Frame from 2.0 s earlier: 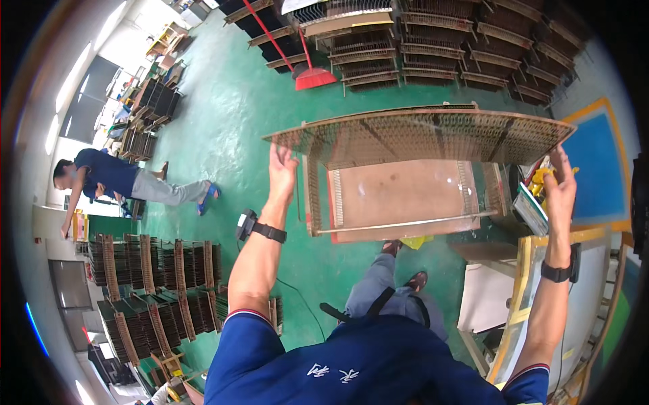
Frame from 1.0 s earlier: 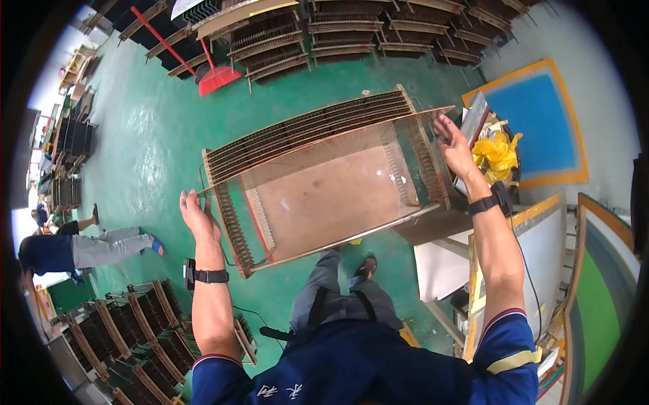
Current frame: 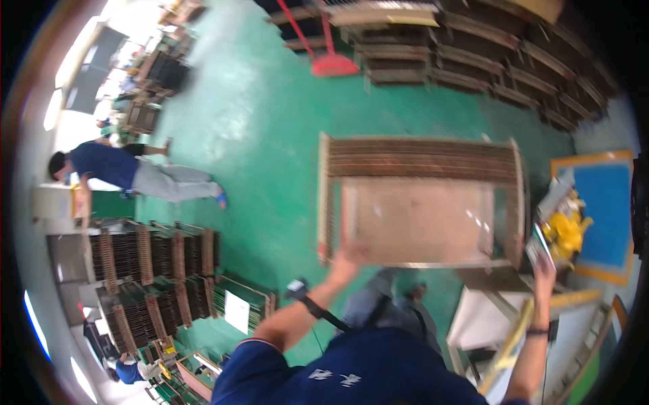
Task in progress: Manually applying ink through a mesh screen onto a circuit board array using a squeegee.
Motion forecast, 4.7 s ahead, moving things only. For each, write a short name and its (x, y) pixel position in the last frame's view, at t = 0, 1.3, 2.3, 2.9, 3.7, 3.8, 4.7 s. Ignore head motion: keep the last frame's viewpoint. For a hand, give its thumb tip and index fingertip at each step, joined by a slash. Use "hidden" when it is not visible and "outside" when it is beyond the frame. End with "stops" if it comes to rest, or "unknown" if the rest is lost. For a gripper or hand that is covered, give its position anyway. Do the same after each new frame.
black circuit board panel: hidden outside (537, 382) (554, 365) (520, 382) stops
left hand: (365, 251)/(366, 245) (498, 335)/(497, 331) (550, 347)/(552, 351) (487, 332)/(485, 328) (454, 373)/(472, 371) (454, 372)/(472, 369) (461, 371)/(478, 370)
right hand: (536, 267)/(540, 253) outside outside (524, 377)/(524, 372) (489, 395)/(488, 389) (489, 394)/(489, 388) (493, 385)/(510, 388)

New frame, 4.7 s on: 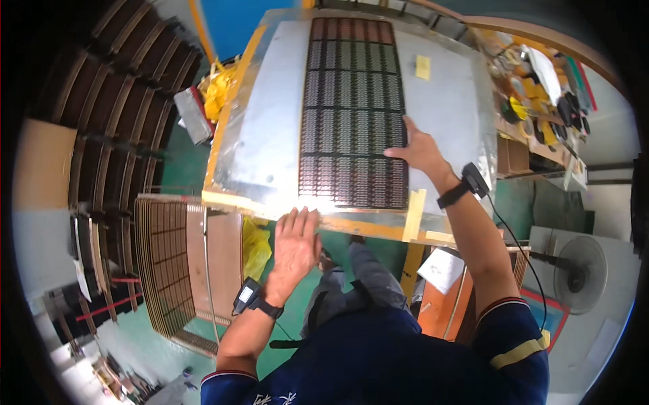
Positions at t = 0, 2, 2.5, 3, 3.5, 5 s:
black circuit board panel: (355, 108) (305, 144) hidden hidden hidden hidden
orange-framed mesh printing screen: (512, 12) hidden (354, 108) (355, 102) (354, 106) (353, 114)
metal squeegee with green blade: hidden hidden outside outside outside (315, 266)
left hand: (317, 236)/(315, 211) (285, 263)/(271, 229) (270, 255)/(274, 254) (270, 274)/(266, 264) (267, 281)/(257, 266) (260, 252)/(258, 238)

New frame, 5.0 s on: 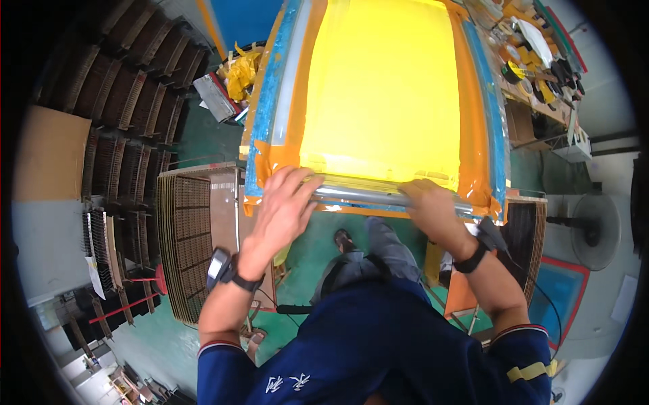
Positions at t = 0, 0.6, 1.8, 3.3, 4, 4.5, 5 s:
orange-framed mesh printing screen: (380, 86) (377, 94) (377, 94) (377, 94) (367, 57) (363, 8) outside
metal squeegee with green blade: (380, 197) (387, 200) (392, 100) outside outside hidden hidden
left hand: (315, 203)/(313, 188) (310, 195)/(322, 186) (323, 89)/(333, 85) (230, 137)/(227, 137) (197, 161)/(218, 153) (320, 130)/(324, 131) (340, 128)/(345, 128)
right hand: (421, 202)/(411, 190) (464, 208)/(460, 205) (461, 121)/(455, 115) (445, 61)/(430, 38) (564, 194)/(554, 84) unknown

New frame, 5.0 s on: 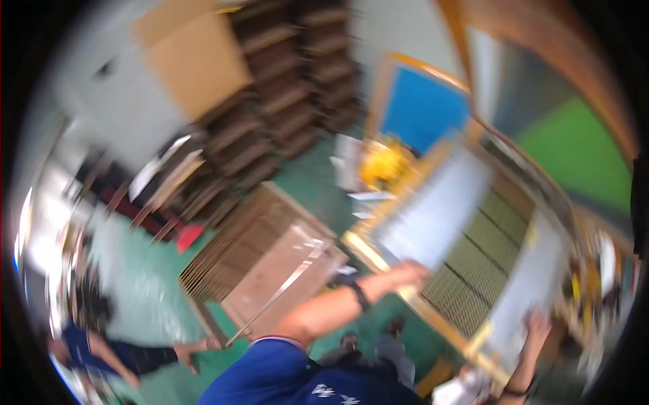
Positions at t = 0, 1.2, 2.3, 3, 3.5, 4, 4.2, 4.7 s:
black circuit board panel: (482, 255) (413, 254) (214, 252) (219, 251) (229, 241) (238, 240) (240, 245) (236, 257)
left hand: (424, 274)/(427, 275) (343, 243)/(351, 256) (167, 318)/(153, 307) (193, 304)/(179, 300) (165, 304)/(171, 302) (172, 303)/(177, 304) (178, 302)/(182, 302) (196, 301)/(189, 307)
right hand: (536, 315)/(536, 308) (523, 235)/(521, 236) (393, 144)/(391, 117) (296, 191)/(295, 166) (291, 199)/(280, 174) (293, 199)/(284, 176) (297, 202)/(292, 181) (311, 201)/(310, 187)

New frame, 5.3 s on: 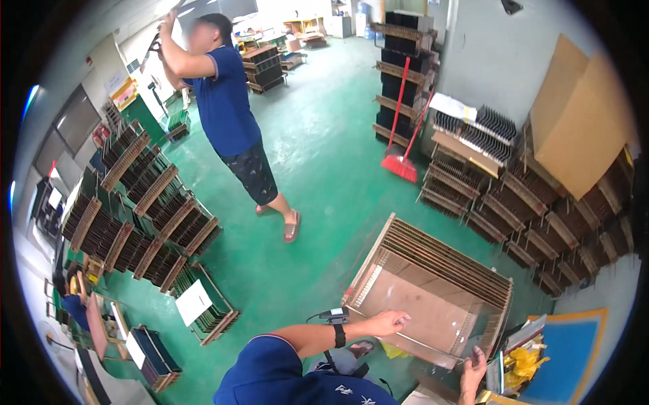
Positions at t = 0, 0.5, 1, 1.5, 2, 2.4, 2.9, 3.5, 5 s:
left hand: (401, 326)/(408, 318) (379, 340)/(388, 332) (376, 380)/(382, 378) outside outside outside unknown
right hand: (469, 362)/(476, 350) (440, 391)/(447, 383) outside outside outside unknown

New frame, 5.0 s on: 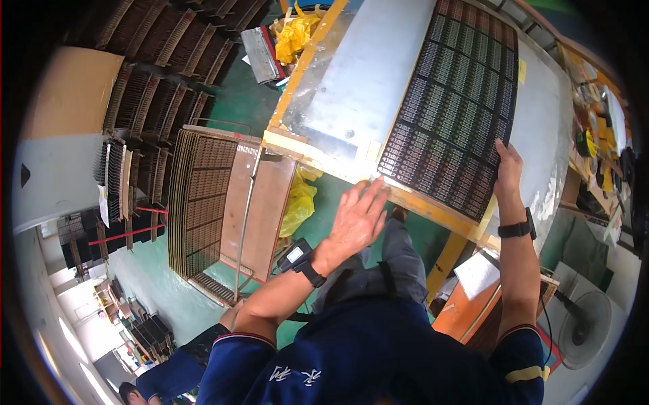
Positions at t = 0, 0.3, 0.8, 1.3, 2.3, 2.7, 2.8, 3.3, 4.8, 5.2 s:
black circuit board panel: (456, 106) (456, 100) (457, 97) (454, 100) hidden hidden hidden (446, 88) (446, 88) hidden
left hand: (381, 214)/(387, 190) (381, 212)/(388, 187) (379, 212)/(389, 187) (372, 210)/(377, 182) outside (187, 377)/(172, 361) (221, 330)/(217, 312) (321, 256)/(321, 237) (326, 212)/(326, 186) (270, 218)/(280, 201)
right hand: (499, 140)/(493, 137) (485, 139)/(506, 125) (482, 141)/(508, 116) (498, 85)/(514, 73) (97, 388)/(95, 393) (165, 370)/(164, 366) (211, 322)/(212, 314) (424, 231)/(424, 214) unknown

